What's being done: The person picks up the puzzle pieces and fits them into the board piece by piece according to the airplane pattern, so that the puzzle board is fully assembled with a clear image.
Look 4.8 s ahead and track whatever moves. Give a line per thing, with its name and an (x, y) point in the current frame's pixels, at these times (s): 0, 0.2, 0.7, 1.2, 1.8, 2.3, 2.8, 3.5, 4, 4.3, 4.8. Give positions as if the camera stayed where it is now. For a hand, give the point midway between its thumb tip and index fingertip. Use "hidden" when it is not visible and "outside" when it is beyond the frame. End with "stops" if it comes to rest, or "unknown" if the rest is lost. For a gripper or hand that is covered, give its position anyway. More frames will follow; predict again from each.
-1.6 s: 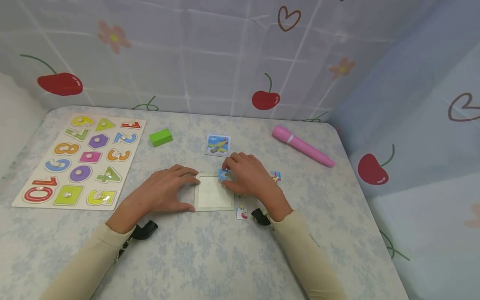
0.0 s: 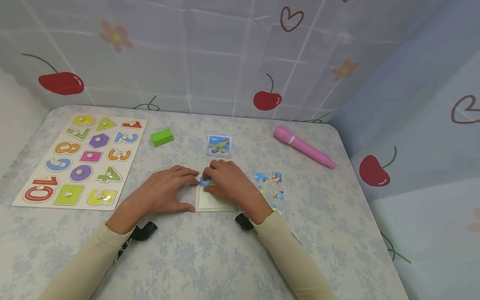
blue sky edge puzzle piece: (262, 177) (262, 177) (262, 177) (262, 177) (262, 177) (261, 177) (258, 176) (246, 178) (236, 179) (231, 178) (221, 180)
right hand: (207, 185) (210, 184) (231, 175) (251, 173) (262, 174) (263, 177) (261, 178) (249, 180) (237, 180) (232, 180) (223, 181)

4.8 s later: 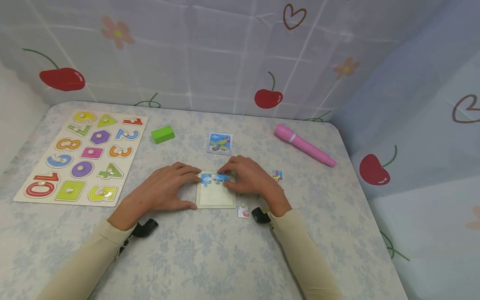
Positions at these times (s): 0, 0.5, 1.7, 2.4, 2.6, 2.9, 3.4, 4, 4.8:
right hand: (224, 179) (221, 180) (221, 181) (240, 175) (244, 174) (253, 173) (264, 172) (277, 174) (279, 178)

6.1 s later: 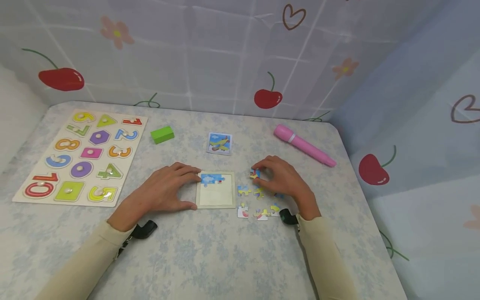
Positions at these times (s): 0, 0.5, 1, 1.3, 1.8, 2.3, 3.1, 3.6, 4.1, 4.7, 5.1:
red airplane tail puzzle piece: (255, 174) (242, 174) (231, 175) (228, 177) stops
right hand: (255, 176) (242, 177) (231, 176) (229, 179) (228, 181) (228, 183) (232, 182) (243, 183) (244, 189) (246, 192) (241, 189)

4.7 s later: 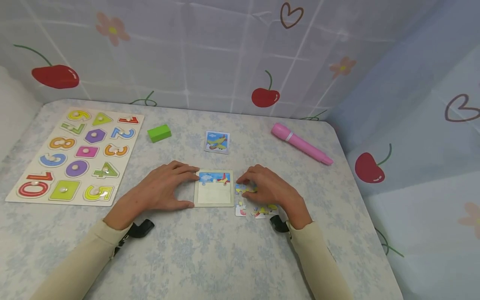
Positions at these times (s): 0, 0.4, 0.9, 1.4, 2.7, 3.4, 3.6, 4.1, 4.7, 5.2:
blue and yellow airplane puzzle piece: (241, 189) (235, 186) (223, 185) (212, 184) (205, 187) stops
right hand: (243, 190) (238, 188) (225, 187) (216, 185) (206, 189) (208, 188) (213, 185) (232, 182) (247, 182) (255, 189)

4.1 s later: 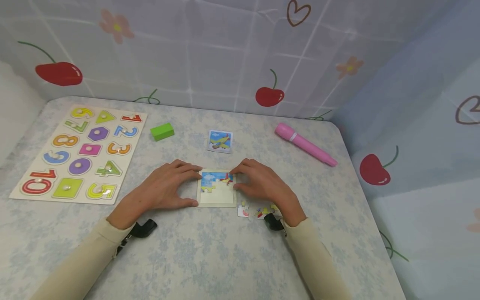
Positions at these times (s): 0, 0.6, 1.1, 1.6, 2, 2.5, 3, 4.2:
yellow airplane fuselage puzzle piece: hidden hidden (261, 190) (260, 190) (260, 189) (252, 186) (239, 184) (219, 186)
right hand: (235, 182) (250, 182) (258, 190) (260, 193) (260, 193) (253, 189) (239, 187) (219, 190)

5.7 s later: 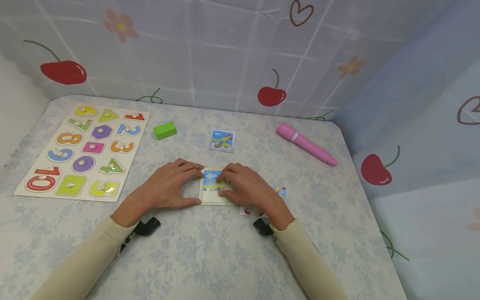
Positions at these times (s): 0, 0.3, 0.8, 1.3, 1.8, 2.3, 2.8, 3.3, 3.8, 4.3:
blue and white airplane puzzle piece: hidden hidden hidden hidden hidden (281, 190) (281, 190) (277, 188) (263, 186) (247, 184)
right hand: (221, 189) (231, 184) (250, 182) (263, 185) (271, 186) (275, 189) (281, 192) (278, 191) (264, 189) (249, 186)

